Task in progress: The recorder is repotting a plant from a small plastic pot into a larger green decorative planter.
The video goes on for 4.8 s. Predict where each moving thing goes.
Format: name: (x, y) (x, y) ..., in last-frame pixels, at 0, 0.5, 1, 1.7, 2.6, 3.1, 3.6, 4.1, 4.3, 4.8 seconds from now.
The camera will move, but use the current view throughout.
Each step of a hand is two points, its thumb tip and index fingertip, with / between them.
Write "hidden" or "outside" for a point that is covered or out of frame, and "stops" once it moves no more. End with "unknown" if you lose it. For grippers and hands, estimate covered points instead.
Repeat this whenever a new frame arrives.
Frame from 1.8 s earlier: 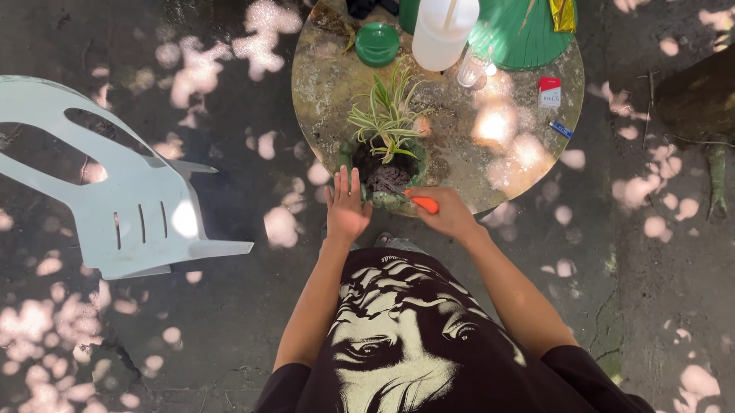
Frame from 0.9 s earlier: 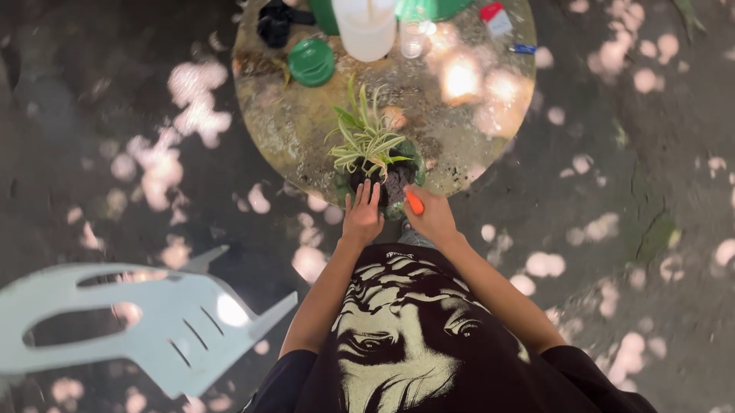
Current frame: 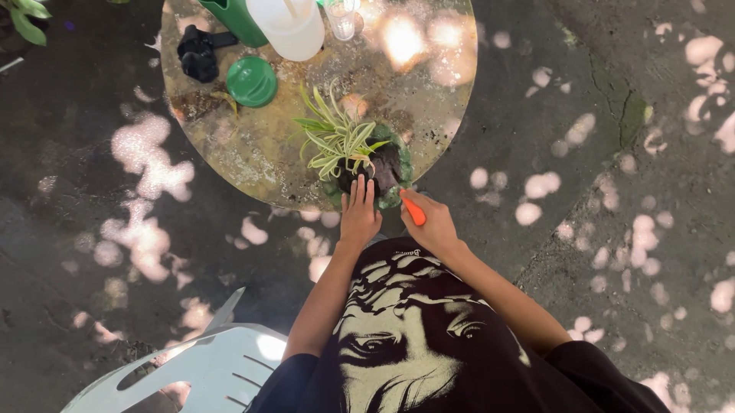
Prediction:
orange-handled garden trowel: (407, 201) (408, 192) (406, 205) (448, 211) (467, 162) (487, 157) (483, 183) (439, 171) (439, 166) (409, 184)
left hand: (376, 213)/(370, 180) (380, 211)/(373, 177) (384, 211)/(375, 180) (412, 208)/(394, 182) (430, 209)/(406, 190) (432, 206)/(409, 186) (415, 207)/(392, 189) (387, 205)/(367, 185) (380, 205)/(359, 185) (375, 205)/(354, 183)
right hand: (405, 209)/(403, 191) (405, 198)/(405, 178) (410, 229)/(401, 213) (478, 234)/(459, 231) (484, 155)/(481, 151) (505, 150)/(498, 146) (484, 189)/(482, 180) (430, 170)/(431, 165) (437, 157)/(435, 156) (407, 181)/(405, 179)

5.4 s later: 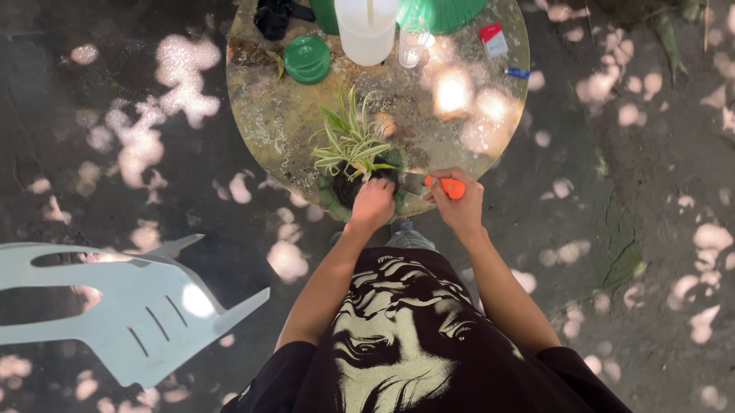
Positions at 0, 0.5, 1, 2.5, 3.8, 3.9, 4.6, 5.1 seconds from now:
orange-handled garden trowel: (427, 182) (437, 170) (427, 158) (414, 165) (408, 234) (407, 242) (436, 275) (441, 216)
variegated spider plant: (353, 145) (331, 144) (322, 174) (324, 182) (335, 168) stops
left hand: (390, 199)/(392, 187) (373, 164)/(366, 158) (371, 180)/(362, 178) (370, 182)/(357, 175) (388, 235)/(375, 210) (384, 239)/(372, 214) (383, 252)/(372, 226) (395, 254)/(381, 227)
right hand: (436, 180)/(432, 175) (433, 169)/(431, 167) (420, 158)/(418, 154) (414, 165)/(411, 154) (419, 273)/(404, 237) (414, 283)/(405, 244) (434, 284)/(429, 264) (471, 214)/(462, 211)

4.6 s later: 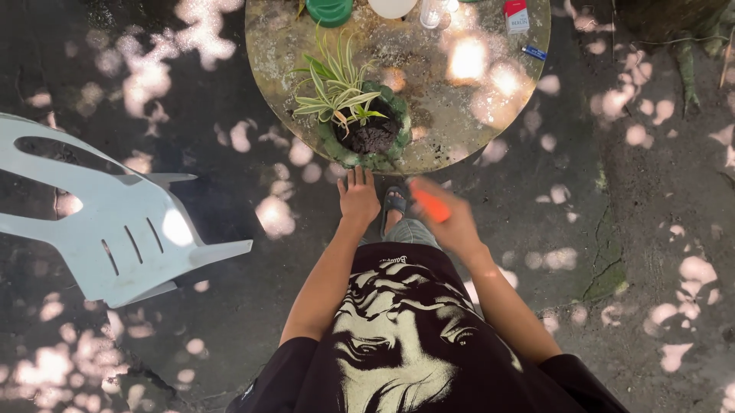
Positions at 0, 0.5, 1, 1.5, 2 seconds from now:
orange-handled garden trowel: (420, 197) (435, 160) (489, 153) (472, 159) (446, 151)
left hand: (372, 195)/(365, 168) (383, 200)/(374, 171) (425, 189)/(416, 166) (436, 189)/(424, 165) (438, 184)/(427, 161)
right hand: (417, 207)/(415, 185) (465, 162)/(457, 159) (522, 152)/(510, 149) (466, 175)/(466, 164) (449, 184)/(438, 162)

